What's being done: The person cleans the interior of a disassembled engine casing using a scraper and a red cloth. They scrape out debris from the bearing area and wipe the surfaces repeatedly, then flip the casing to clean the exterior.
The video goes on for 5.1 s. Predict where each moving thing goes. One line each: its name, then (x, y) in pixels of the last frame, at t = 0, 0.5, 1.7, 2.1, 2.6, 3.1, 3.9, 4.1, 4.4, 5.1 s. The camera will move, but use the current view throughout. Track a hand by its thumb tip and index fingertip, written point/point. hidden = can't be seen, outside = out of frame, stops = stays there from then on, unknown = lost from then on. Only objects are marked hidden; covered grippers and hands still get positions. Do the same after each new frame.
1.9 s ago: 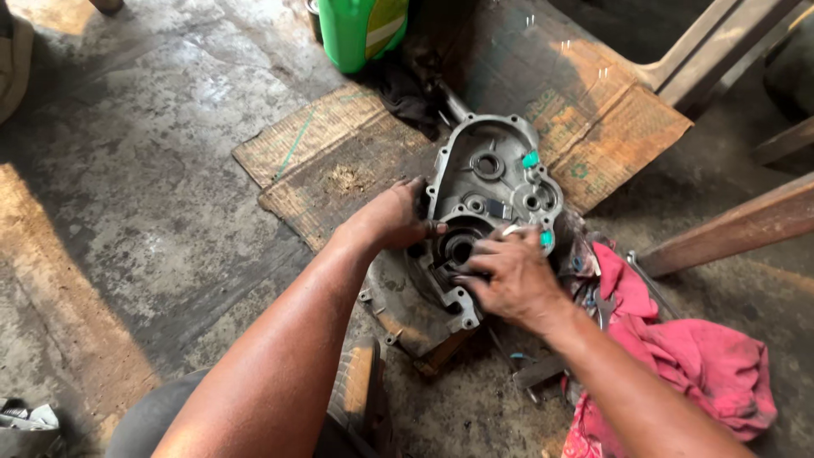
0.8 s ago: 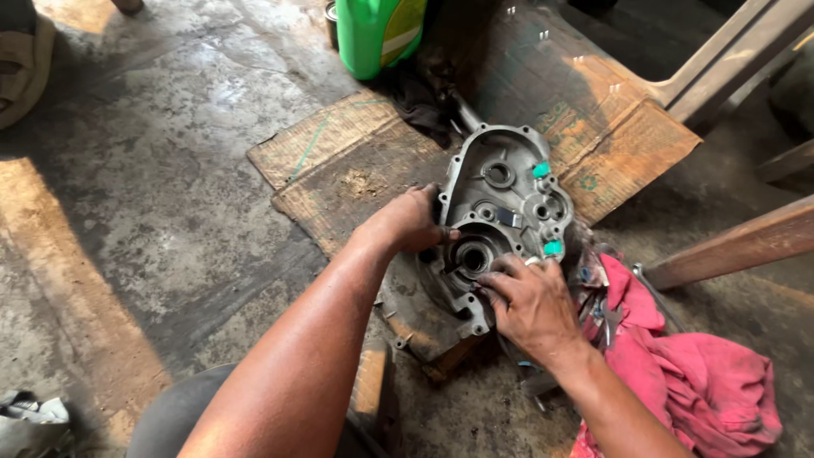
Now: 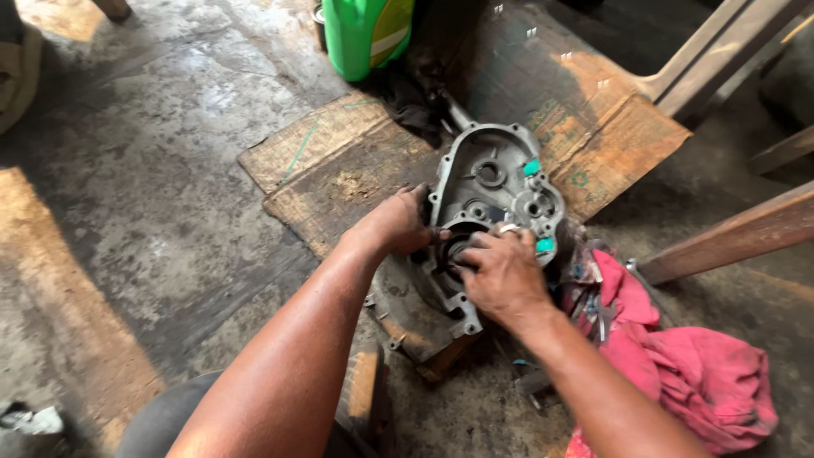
grey metal engine casing: (481, 235) (482, 240) (469, 208) (472, 236) (468, 225) (479, 222) (473, 229) stops
red cloth: (684, 365) (684, 365) (578, 313) (591, 340) (584, 303) (598, 326) (598, 342) (604, 339) (614, 345) (605, 357)
small dark flat scraper: (458, 258) (482, 276) outside stops
left hand: (448, 239)/(425, 188) (449, 242)/(423, 191) (430, 225)/(431, 197) (443, 236)/(432, 201) (443, 237)/(435, 195) (438, 234)/(433, 196) (438, 236)/(434, 209) (439, 237)/(433, 199) (437, 240)/(436, 205) (436, 234)/(435, 196)
right hand: (472, 275)/(473, 266) (467, 279)/(474, 270) (437, 266)/(450, 232) (508, 288)/(514, 272) (503, 312)/(507, 302) (468, 285)/(458, 256) (466, 279)/(458, 264) (467, 304)/(444, 271) (504, 280)/(495, 258) (479, 310)/(473, 295)

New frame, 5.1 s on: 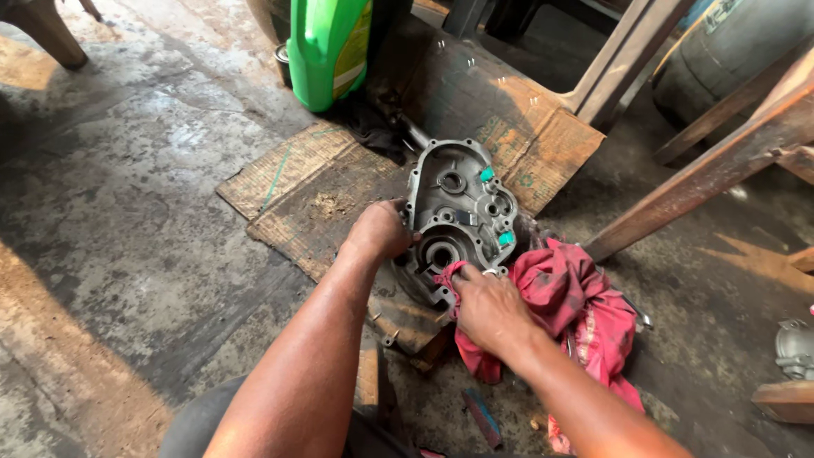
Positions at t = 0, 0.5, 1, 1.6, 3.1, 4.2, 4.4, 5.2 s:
red cloth: (572, 309) (565, 298) (566, 301) (589, 306) stops
small dark flat scraper: (482, 417) (482, 417) (482, 417) (482, 417) (466, 258) hidden hidden hidden
left hand: (418, 238)/(412, 206) (419, 240)/(410, 206) (420, 241)/(408, 206) (418, 240)/(411, 200) (423, 237)/(397, 196) (425, 239)/(400, 204) stops
right hand: (465, 297)/(457, 286) (451, 292)/(441, 279) (434, 272)/(424, 261) (558, 368)/(570, 351) (464, 256)/(469, 249) (467, 257)/(468, 256) (463, 252)/(467, 243) (455, 238)/(454, 241)

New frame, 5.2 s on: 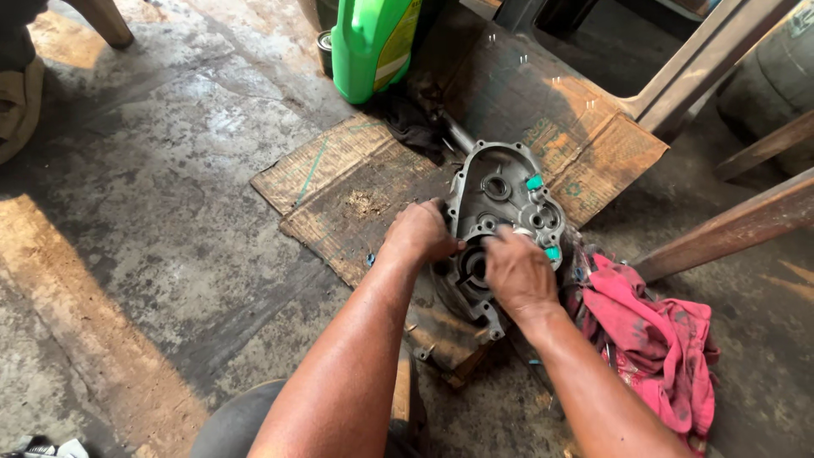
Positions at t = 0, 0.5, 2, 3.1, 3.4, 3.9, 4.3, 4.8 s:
small dark flat scraper: hidden hidden hidden (482, 245) (465, 259) (471, 272) (476, 284) (495, 289)
right hand: (495, 250)/(494, 253) (492, 254)/(486, 248) (487, 255)/(481, 248) (476, 241)/(476, 243) (463, 268)/(464, 263) (481, 277)/(480, 263) (463, 293)/(461, 280) (492, 303)/(491, 297)

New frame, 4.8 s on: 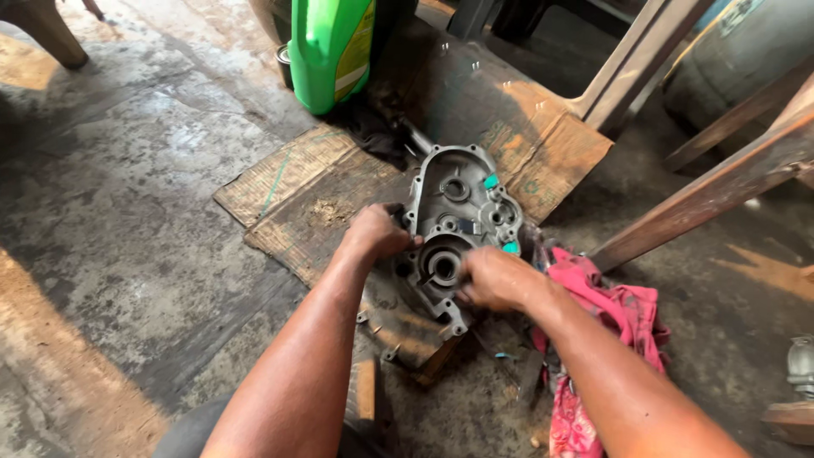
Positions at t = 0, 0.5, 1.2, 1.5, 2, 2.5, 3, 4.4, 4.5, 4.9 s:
small dark flat scraper: (460, 282) (437, 256) (454, 261) (450, 272) (437, 278) (445, 277) (459, 269) (506, 397) (505, 373) (500, 332)
left hand: (425, 242)/(401, 208) (429, 242)/(405, 206) (424, 241)/(401, 211) (429, 240)/(404, 216) (424, 243)/(400, 211) (429, 239)/(403, 206) (424, 240)/(402, 208) (426, 239)/(402, 211) (433, 243)/(383, 204) (421, 243)/(365, 202)
right hand: (460, 297)/(459, 291) (450, 269)/(447, 264) (459, 286)/(453, 273) (443, 287)/(443, 272) (442, 277)/(442, 265) (446, 295)/(439, 277) (462, 272)/(461, 265) (491, 407)/(492, 404) (493, 377)/(495, 374) (471, 353)/(505, 309)

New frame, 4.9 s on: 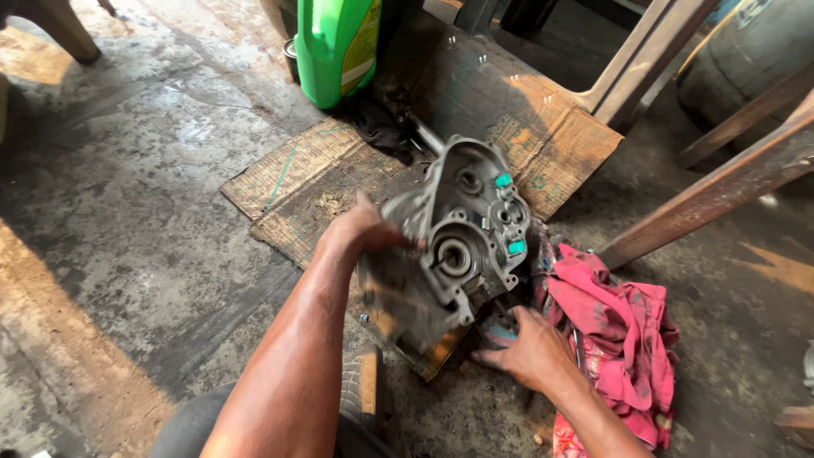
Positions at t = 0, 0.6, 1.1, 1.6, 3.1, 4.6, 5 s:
grey metal engine casing: (452, 242) (481, 213) (470, 206) (480, 211) (476, 210) (487, 202) (487, 209)
red cloth: (613, 341) (613, 341) (613, 341) (613, 341) (613, 341) (590, 299) (622, 317)
small dark flat scraper: (499, 333) (475, 326) hidden hidden hidden (527, 376) (527, 376)
left hand: (420, 242)/(364, 201) (467, 206)/(455, 128) (464, 191)/(449, 108) (475, 193)/(464, 120) (473, 191)/(472, 129) (484, 192)/(484, 138) (482, 191)/(486, 134)
right hand: (469, 355)/(504, 310) (442, 329)/(468, 314) (519, 245)/(514, 223) (516, 247)/(517, 235) (516, 276)/(513, 248) (513, 230)/(502, 210) (546, 220)/(533, 197)

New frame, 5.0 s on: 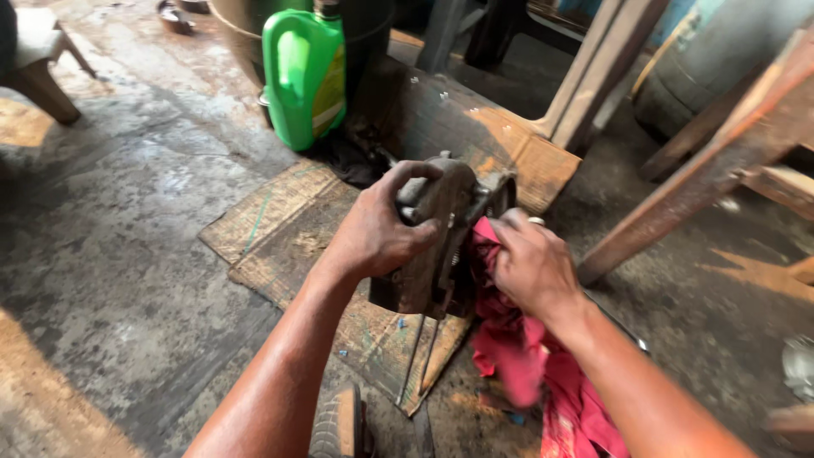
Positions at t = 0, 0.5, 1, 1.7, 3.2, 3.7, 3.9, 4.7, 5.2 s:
small dark flat scraper: (504, 408) (504, 408) (496, 374) (494, 365) (476, 279) (488, 241) (486, 250) (476, 287) hidden
right hand: (508, 243)/(493, 221) (572, 298)/(568, 281) (496, 388)/(481, 374) (489, 374)/(487, 359) (496, 290)/(475, 265) (508, 281)/(493, 261) (495, 281)/(480, 265) (490, 278)/(481, 265) (499, 272)/(497, 263)

